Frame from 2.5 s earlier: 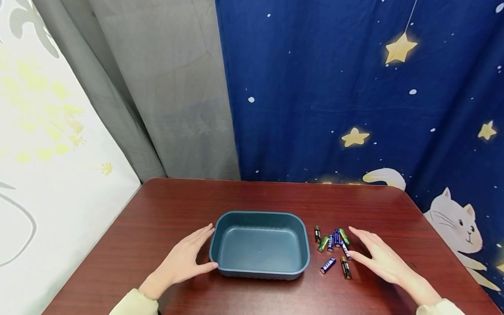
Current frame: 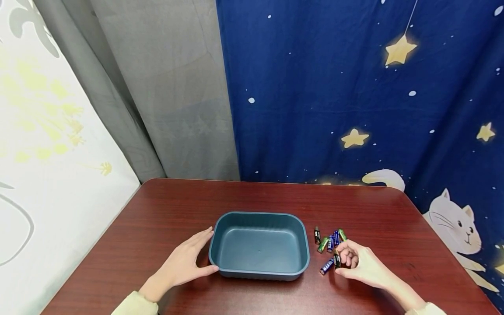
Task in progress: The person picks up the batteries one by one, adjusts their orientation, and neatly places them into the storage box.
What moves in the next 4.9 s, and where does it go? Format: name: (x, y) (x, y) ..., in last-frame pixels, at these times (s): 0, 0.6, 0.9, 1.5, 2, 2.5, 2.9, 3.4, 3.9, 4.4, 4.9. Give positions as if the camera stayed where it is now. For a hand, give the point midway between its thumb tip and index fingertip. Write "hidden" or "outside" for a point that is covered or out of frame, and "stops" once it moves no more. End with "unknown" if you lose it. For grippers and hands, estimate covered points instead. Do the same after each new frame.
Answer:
black battery: (338, 260) (314, 239) (299, 233) (268, 231) (244, 233) (232, 235) (225, 242) stops
right hand: (332, 263) (309, 242) (294, 236) (261, 234) (238, 236) (225, 238) (219, 243) (217, 249) (222, 242) (253, 237) (313, 233)

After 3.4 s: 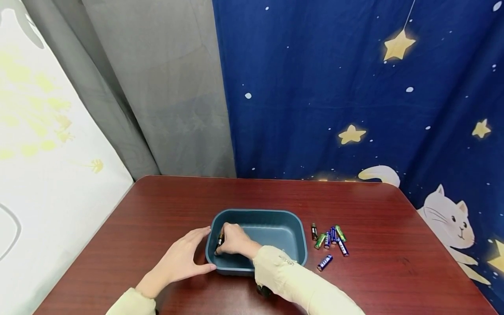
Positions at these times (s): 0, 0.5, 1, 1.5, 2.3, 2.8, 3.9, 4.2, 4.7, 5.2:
blue battery: (325, 262) (325, 262) (325, 262) (325, 262) (326, 261) (326, 261) (296, 224) (276, 220) (245, 226) (229, 236)
right hand: (214, 247) (219, 240) (250, 235) (311, 230) (323, 264) (321, 265) (290, 228) (270, 222) (237, 229) (223, 237)

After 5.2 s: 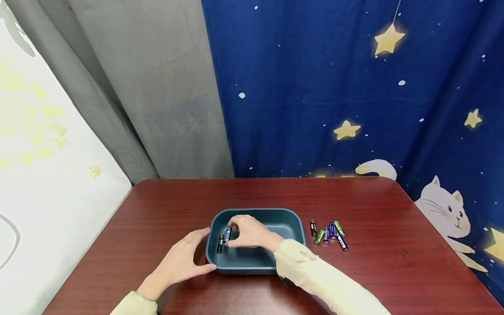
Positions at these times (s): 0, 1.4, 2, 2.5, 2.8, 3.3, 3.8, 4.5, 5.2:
right hand: (222, 237) (230, 232) (260, 229) (290, 219) (311, 220) (337, 235) (339, 244) stops

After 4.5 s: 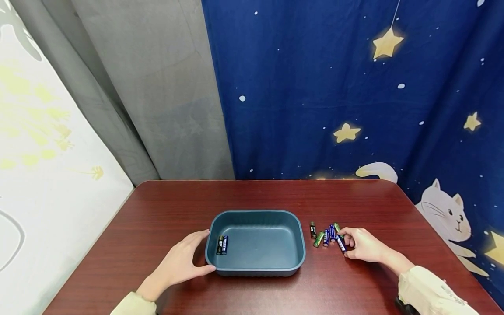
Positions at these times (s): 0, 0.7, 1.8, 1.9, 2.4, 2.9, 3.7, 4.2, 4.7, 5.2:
blue battery: (341, 244) (341, 244) (297, 216) (290, 216) (264, 222) (244, 234) (229, 239) (229, 244) stops
right hand: (337, 246) (336, 248) (292, 220) (286, 219) (260, 225) (239, 237) (224, 242) (224, 246) (223, 242) (240, 235)

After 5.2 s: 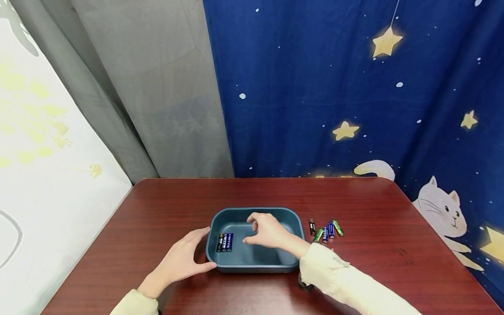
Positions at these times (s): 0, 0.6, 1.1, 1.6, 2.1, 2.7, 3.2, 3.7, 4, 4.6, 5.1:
green battery: (338, 227) (338, 227) (338, 227) (338, 227) (338, 228) (337, 222) (313, 214) (270, 218) (255, 225) (240, 232) (235, 240)
right hand: (241, 232) (301, 218) (332, 222) (337, 229) (334, 230) (332, 226) (308, 218) (266, 222) (250, 228) (235, 236) (229, 242)

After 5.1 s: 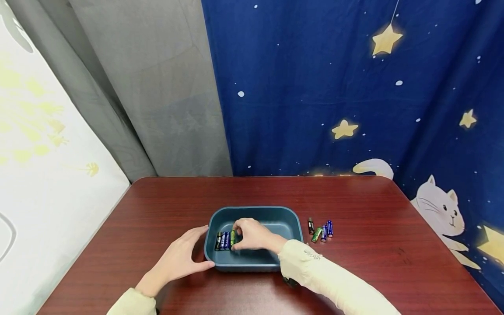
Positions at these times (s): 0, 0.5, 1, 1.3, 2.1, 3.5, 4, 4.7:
right hand: (228, 241) (227, 243) (231, 238) (242, 233) (294, 222) (330, 233) stops

